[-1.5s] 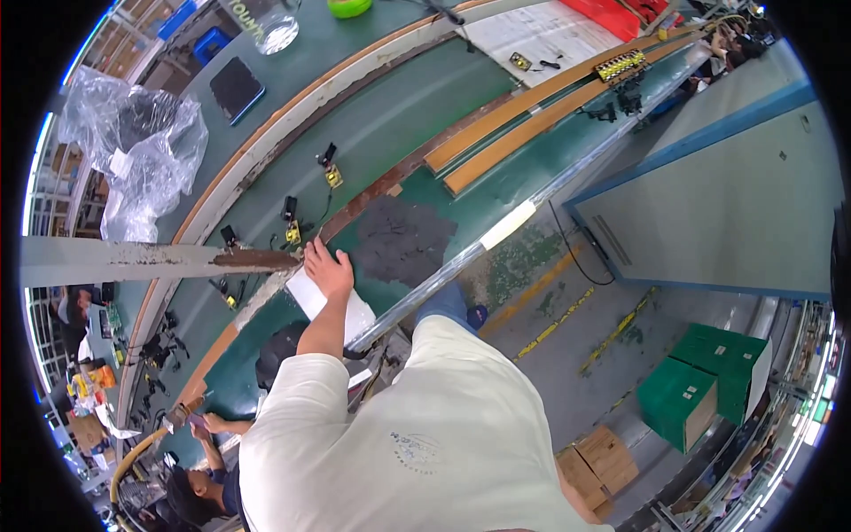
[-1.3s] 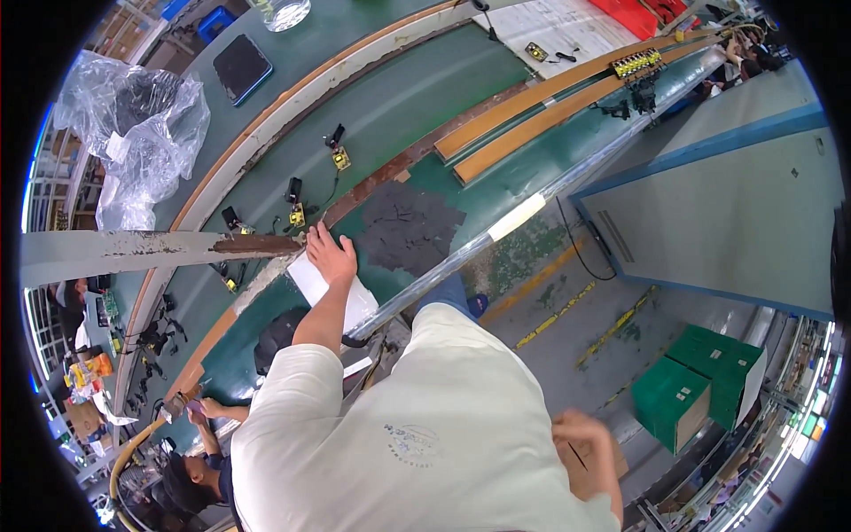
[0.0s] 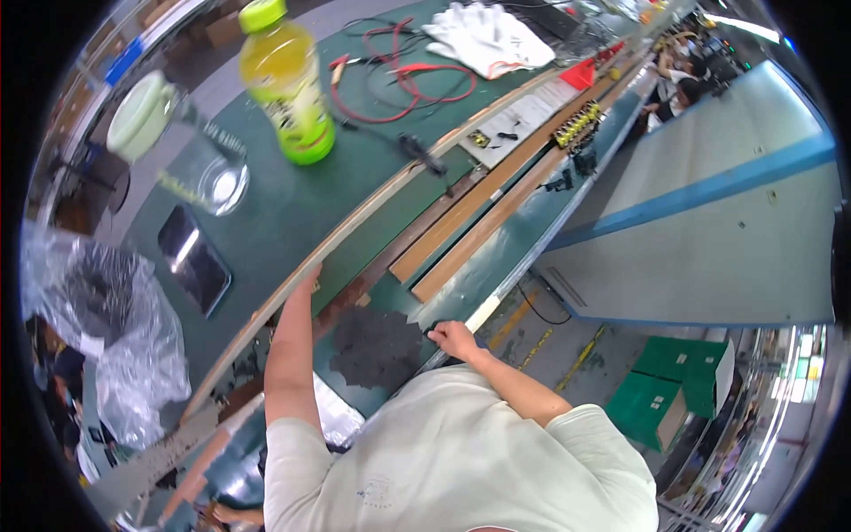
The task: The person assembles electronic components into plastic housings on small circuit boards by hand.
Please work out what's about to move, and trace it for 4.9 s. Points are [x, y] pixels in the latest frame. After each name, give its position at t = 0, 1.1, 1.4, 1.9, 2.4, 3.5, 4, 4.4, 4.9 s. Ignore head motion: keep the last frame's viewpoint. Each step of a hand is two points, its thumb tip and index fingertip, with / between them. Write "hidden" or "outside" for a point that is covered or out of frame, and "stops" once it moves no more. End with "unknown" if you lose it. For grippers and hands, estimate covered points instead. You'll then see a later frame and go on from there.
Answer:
circuit board with black housing and cable: hidden [372, 304] [388, 309] [398, 342] [390, 338] [467, 242] stops
circuit board with black housing and cable: [276, 316] [276, 316] [276, 316] [276, 316] [276, 316] hidden [365, 260] [345, 301] [351, 308]
left hand: [327, 258]/[321, 252] [380, 323]/[368, 297] [393, 325]/[387, 300] [384, 327]/[383, 313] [377, 325]/[372, 312] [383, 252]/[365, 234] [360, 262]/[353, 253] [335, 315]/[331, 308] [357, 332]/[343, 304]
right hand: [437, 330]/[443, 333] [412, 311]/[415, 311] [399, 309]/[402, 308] [399, 317]/[399, 335] [387, 334]/[395, 326] [471, 249]/[475, 235] [410, 314]/[405, 305] [418, 311]/[419, 305] [396, 311]/[395, 310]

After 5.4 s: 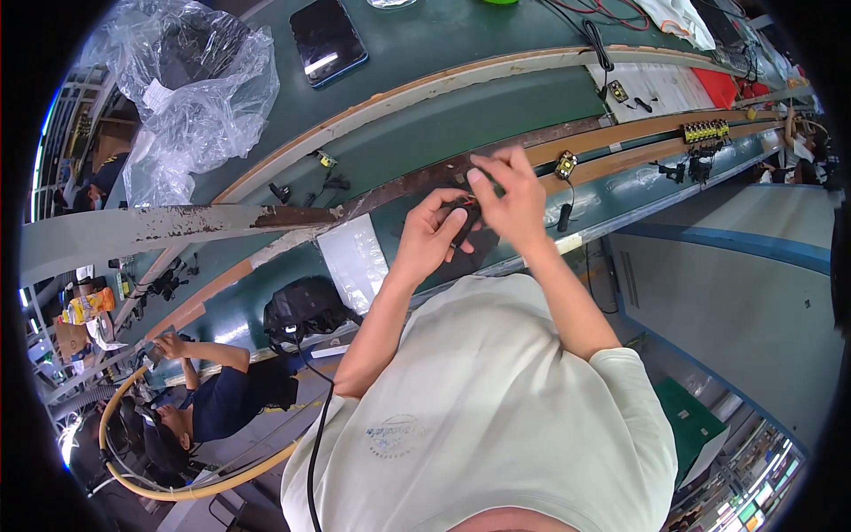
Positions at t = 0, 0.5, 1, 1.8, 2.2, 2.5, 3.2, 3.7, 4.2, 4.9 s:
circuit board with black housing and cable: [464, 209] [467, 236] [473, 207] [497, 205] [538, 173] [564, 165] [574, 163] stops
circuit board with black housing and cable: [324, 160] [324, 160] [324, 160] [324, 160] [324, 160] [350, 154] [398, 144] [425, 141] [481, 183] [490, 209]
left hand: [460, 211]/[463, 195] [450, 214]/[450, 201] [458, 217]/[458, 195] [495, 210]/[495, 202] [410, 163]/[400, 153] [367, 134]/[356, 127] [380, 141]/[368, 132] [427, 192]/[421, 170] [466, 202]/[468, 183] [455, 207]/[454, 191]
right hand: [475, 176]/[477, 168] [466, 223]/[465, 242] [462, 212]/[473, 205] [501, 225]/[499, 203] [539, 185]/[543, 173] [568, 176]/[574, 174] [463, 215]/[470, 209] [481, 200]/[486, 202] [484, 174]/[490, 175] [465, 215]/[474, 213]

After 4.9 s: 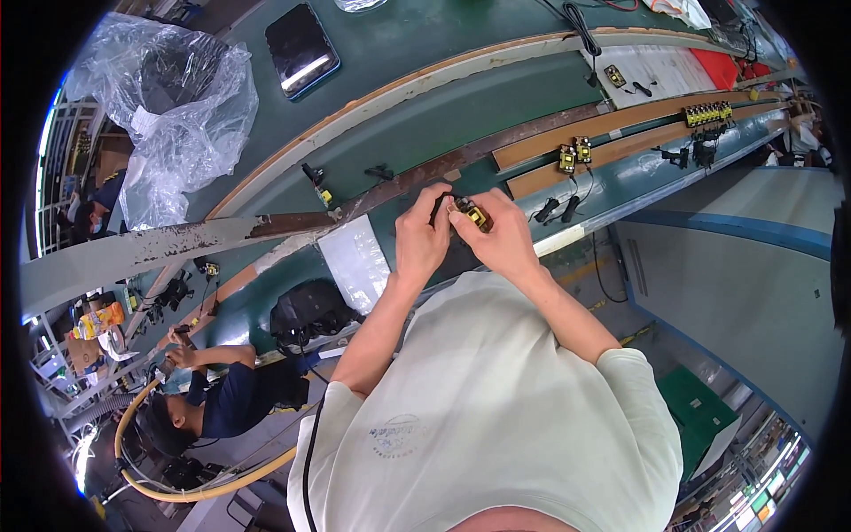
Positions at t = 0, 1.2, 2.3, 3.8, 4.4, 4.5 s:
circuit board with black housing and cable: [468, 213] [558, 161] [570, 157] stops
circuit board with black housing and cable: [320, 188] hidden [426, 180] [481, 199] [526, 193] [539, 175]
left hand: [449, 205]/[446, 189] [341, 145]/[336, 149] [433, 197]/[429, 176] [469, 214]/[461, 187] [476, 217]/[475, 205] [434, 212]/[427, 198]
right hand: [457, 213]/[468, 211] [555, 169]/[559, 167] [466, 189]/[457, 180] [464, 200]/[477, 188] [515, 203]/[522, 185] [527, 182]/[538, 170]

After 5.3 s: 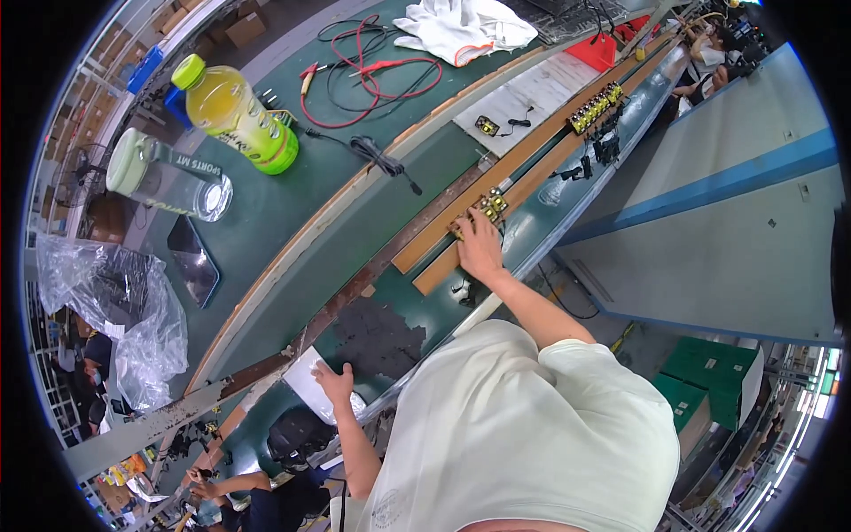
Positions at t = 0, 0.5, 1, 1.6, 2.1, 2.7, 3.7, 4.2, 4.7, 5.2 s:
circuit board with black housing and cable: [496, 199] [567, 131] [567, 131] [567, 131] hidden hidden hidden hidden hidden hidden
circuit board with black housing and cable: [488, 207] [559, 139] [559, 139] [559, 139] hidden hidden hidden hidden hidden hidden
circuit board with black housing and cable: [479, 215] [550, 147] [550, 147] [550, 147] hidden hidden hidden hidden hidden hidden
circuit board with black housing and cable: [463, 227] [541, 155] [541, 155] [541, 155] hidden hidden hidden hidden hidden hidden
right hand: [461, 242]/[462, 220] [508, 192]/[509, 173] [408, 298]/[402, 290] [718, 490]/[771, 389] outside/[752, 489] [641, 508]/[693, 494] [726, 420]/[749, 387] [730, 411]/[751, 368] [731, 414]/[743, 382] outside

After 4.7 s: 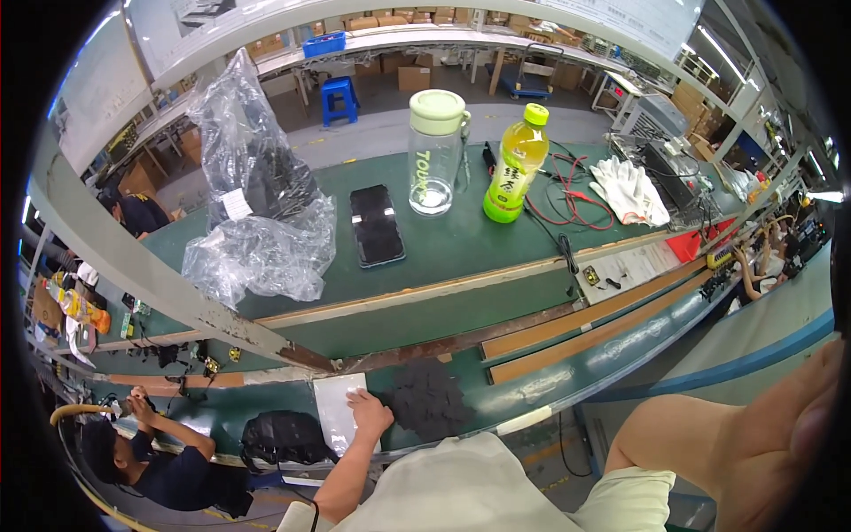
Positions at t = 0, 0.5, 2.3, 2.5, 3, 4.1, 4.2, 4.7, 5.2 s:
left hand: [388, 414]/[359, 396] [391, 413]/[363, 394] [390, 411]/[362, 397] [391, 410]/[363, 395] [391, 411]/[365, 399] [395, 405]/[370, 392] [396, 397]/[375, 376] [430, 407]/[425, 375] [432, 411]/[422, 374]
right hand: [754, 436]/[759, 416] [732, 364]/[733, 340] [359, 269]/[363, 241] [306, 301]/[312, 267] [307, 289]/[310, 286] [441, 396]/[439, 369] [440, 395]/[437, 369] [448, 401]/[447, 387] [453, 400]/[448, 396]

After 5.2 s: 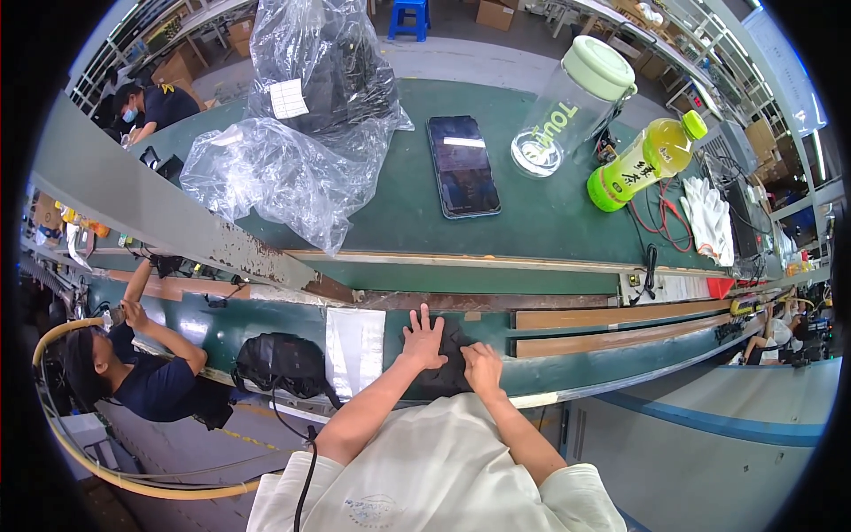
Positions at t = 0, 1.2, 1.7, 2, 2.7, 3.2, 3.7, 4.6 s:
right hand: [466, 355]/[462, 350] [499, 371]/[500, 369] [498, 365]/[498, 367] stops

